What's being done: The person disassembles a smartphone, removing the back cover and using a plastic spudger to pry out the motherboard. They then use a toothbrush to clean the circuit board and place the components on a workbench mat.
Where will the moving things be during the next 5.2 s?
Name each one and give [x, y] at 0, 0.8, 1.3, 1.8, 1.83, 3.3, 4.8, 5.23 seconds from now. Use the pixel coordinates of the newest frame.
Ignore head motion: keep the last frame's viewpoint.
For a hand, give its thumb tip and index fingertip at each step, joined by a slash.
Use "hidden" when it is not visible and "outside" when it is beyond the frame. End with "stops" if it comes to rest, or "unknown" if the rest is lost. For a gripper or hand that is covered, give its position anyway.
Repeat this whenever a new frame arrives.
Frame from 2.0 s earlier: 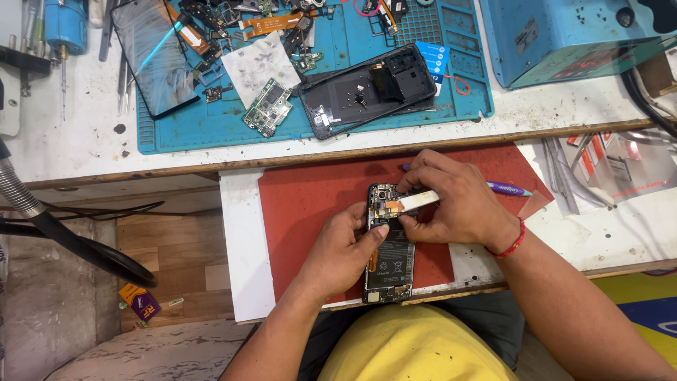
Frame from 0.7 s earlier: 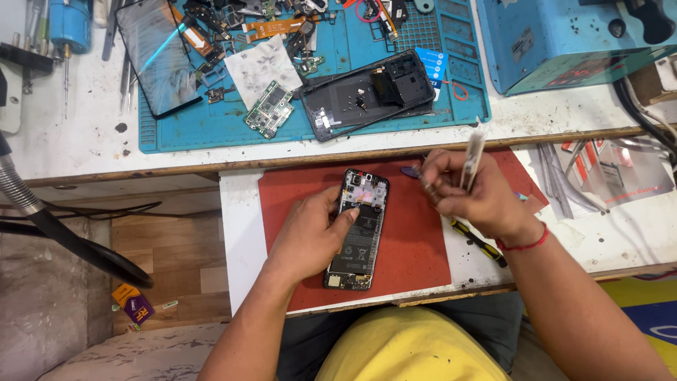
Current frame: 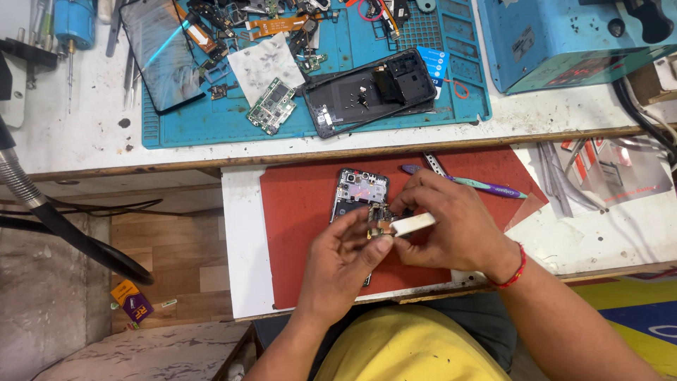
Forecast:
motherboard with copper shield: [384, 224] [385, 240] [385, 232] [386, 224] [386, 225] [410, 233] [418, 234] [419, 231]
white utility knife: [413, 224] [465, 222] [451, 221] [438, 288] [438, 288] [449, 216] [461, 211] [453, 196]
left hand: [383, 240]/[377, 217] [389, 243]/[393, 237] [388, 240]/[396, 229] [353, 234]/[369, 202] [353, 233]/[368, 202] [375, 252]/[323, 209] [386, 246]/[335, 204] [352, 226]/[336, 201]
right hand: [397, 244]/[397, 214] [416, 232]/[415, 227] [406, 242]/[403, 227] [413, 244]/[412, 238] [414, 243]/[412, 237] [428, 229]/[445, 219] [432, 215]/[437, 202] [453, 206]/[462, 179]

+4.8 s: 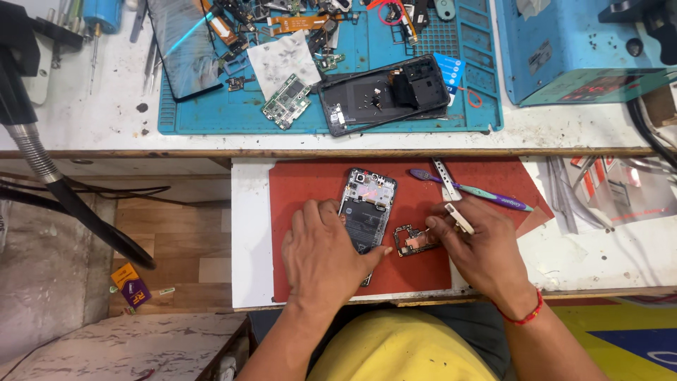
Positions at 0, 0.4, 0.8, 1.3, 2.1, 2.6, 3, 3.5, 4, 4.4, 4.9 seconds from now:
opened smartphone body with battery: [363, 224] [353, 219] [394, 223] [333, 202] [342, 233] [332, 232] [329, 228] [327, 231] [330, 232] [329, 232] outside
motherboard with copper shield: [416, 240] [417, 238] [417, 238] [417, 238] [416, 242] [369, 245] [331, 228] [327, 231] [333, 232] [331, 230] outside
white utility knife: [459, 219] [451, 204] hidden hidden [456, 213] stops
left hand: [383, 252]/[335, 208] [350, 230]/[335, 204] [399, 270]/[406, 239] [334, 228]/[324, 205] [328, 245]/[315, 217] [333, 254]/[304, 222] [339, 251]/[293, 215] [334, 232]/[295, 210] [327, 226]/[297, 222] [330, 226]/[319, 222] outside
right hand: [430, 222]/[436, 209] [451, 215]/[461, 188] [471, 185]/[417, 176] [462, 149]/[427, 134] [432, 254]/[430, 223] [383, 238]/[386, 229] [373, 229]/[375, 208] [356, 260]/[355, 244] [358, 283]/[354, 256] [366, 279]/[365, 259] [398, 212]/[402, 203]

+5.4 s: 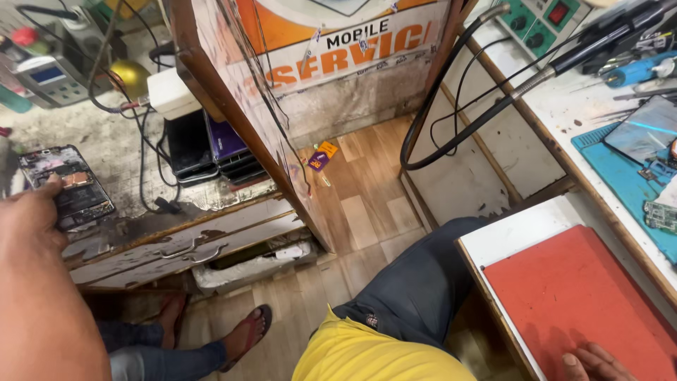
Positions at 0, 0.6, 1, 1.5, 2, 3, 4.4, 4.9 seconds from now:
green circuit board: [661, 216] [661, 216] [661, 216] [661, 216] [661, 216] [661, 216] outside [608, 316]
left hand: [52, 169]/[57, 176] [295, 176]/[293, 180] [331, 183]/[327, 184] [364, 239]/[360, 236] [481, 312]/[480, 302] [614, 306]/[608, 289] [661, 204]/[657, 188] [601, 314]/[618, 294]
right hand: [565, 345]/[582, 350] [580, 364]/[592, 360] [566, 356]/[583, 352] [548, 352]/[567, 344] outside outside outside outside

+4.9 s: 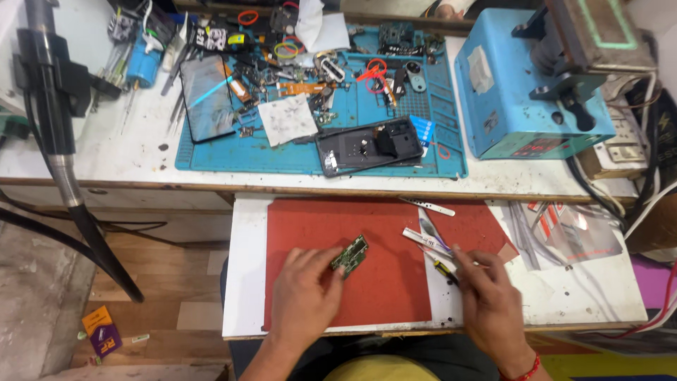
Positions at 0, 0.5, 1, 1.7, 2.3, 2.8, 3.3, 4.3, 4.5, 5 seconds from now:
purple and teal toothbrush: [455, 254] [399, 292] [391, 267] [383, 284] [382, 286] [382, 285] [382, 286] [380, 286] [381, 284] [394, 285]
left hand: [343, 269]/[335, 242] [353, 284]/[330, 254] [348, 280]/[328, 256] [344, 252]/[325, 218] [346, 178]/[353, 120] [342, 173]/[357, 113] [344, 177]/[356, 111] [351, 288]/[332, 248] [354, 276]/[331, 240] [328, 165]/[314, 132]
right hand: [462, 276]/[452, 246] [405, 304]/[374, 271] [407, 298]/[375, 261] [401, 305]/[369, 272] [397, 305]/[370, 276] [392, 305]/[368, 274] [395, 304]/[370, 271] [390, 295]/[374, 270] [387, 285]/[383, 264] [430, 150]/[439, 137]

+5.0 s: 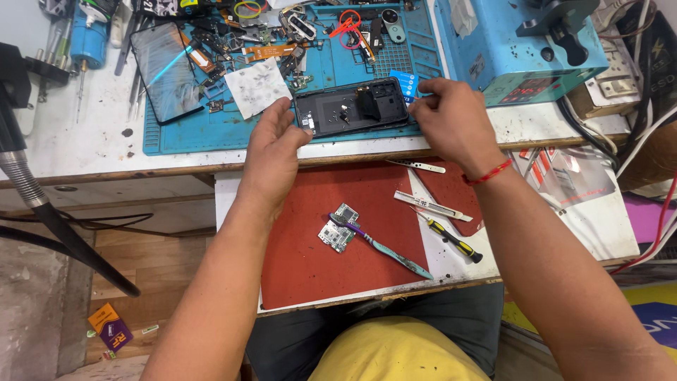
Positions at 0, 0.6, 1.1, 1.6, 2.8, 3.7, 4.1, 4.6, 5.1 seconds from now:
black phone back cover: [350, 109] [353, 102] [354, 103] [356, 104] [251, 335] [420, 205] [534, 148] [545, 134] [544, 130]
left hand: [304, 131]/[287, 97] [302, 125]/[287, 96] [302, 125]/[287, 98] [302, 121]/[287, 104] [208, 371]/[223, 348] [375, 208]/[385, 194] [488, 140]/[471, 124] [507, 161]/[506, 135] [508, 157]/[499, 146]
right hand: [415, 105]/[424, 89] [407, 92]/[403, 97] [409, 98]/[408, 95] [412, 101]/[411, 98] [303, 272]/[290, 262] [478, 191]/[465, 179] [590, 159]/[582, 152] [594, 146]/[588, 141] [586, 159]/[589, 136]

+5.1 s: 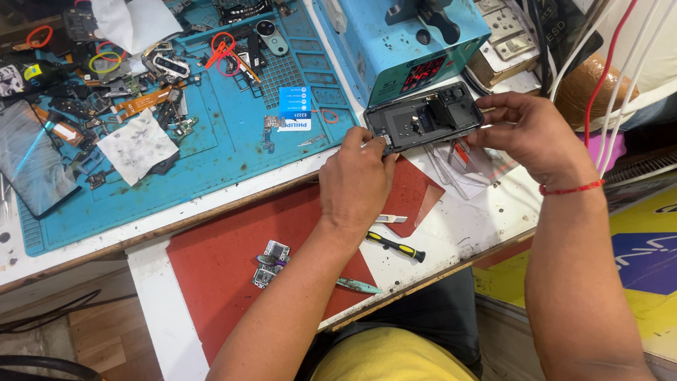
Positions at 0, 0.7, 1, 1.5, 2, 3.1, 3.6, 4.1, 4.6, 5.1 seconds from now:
purple and teal toothbrush: [336, 282] [336, 282] [336, 282] [336, 282] [316, 276] [319, 274] [313, 266] [310, 254] [329, 279] [314, 278]
green circuit board: [271, 265] [271, 265] [271, 265] [271, 265] [271, 266] [277, 248] [281, 249] [274, 249] [278, 253] [280, 246]
left hand: [394, 157]/[384, 146] [399, 157]/[385, 143] [402, 160]/[384, 139] [401, 162]/[382, 135] [248, 262]/[230, 248] [248, 296]/[217, 277] [254, 298]/[225, 282] stops
right hand: [478, 133]/[478, 107] [477, 127]/[481, 104] [478, 129]/[483, 104] [476, 134]/[487, 103] [352, 292]/[350, 271] [320, 299]/[295, 275] [319, 295]/[288, 279] [318, 288]/[279, 268] [340, 304]/[296, 275] [322, 301]/[281, 277]

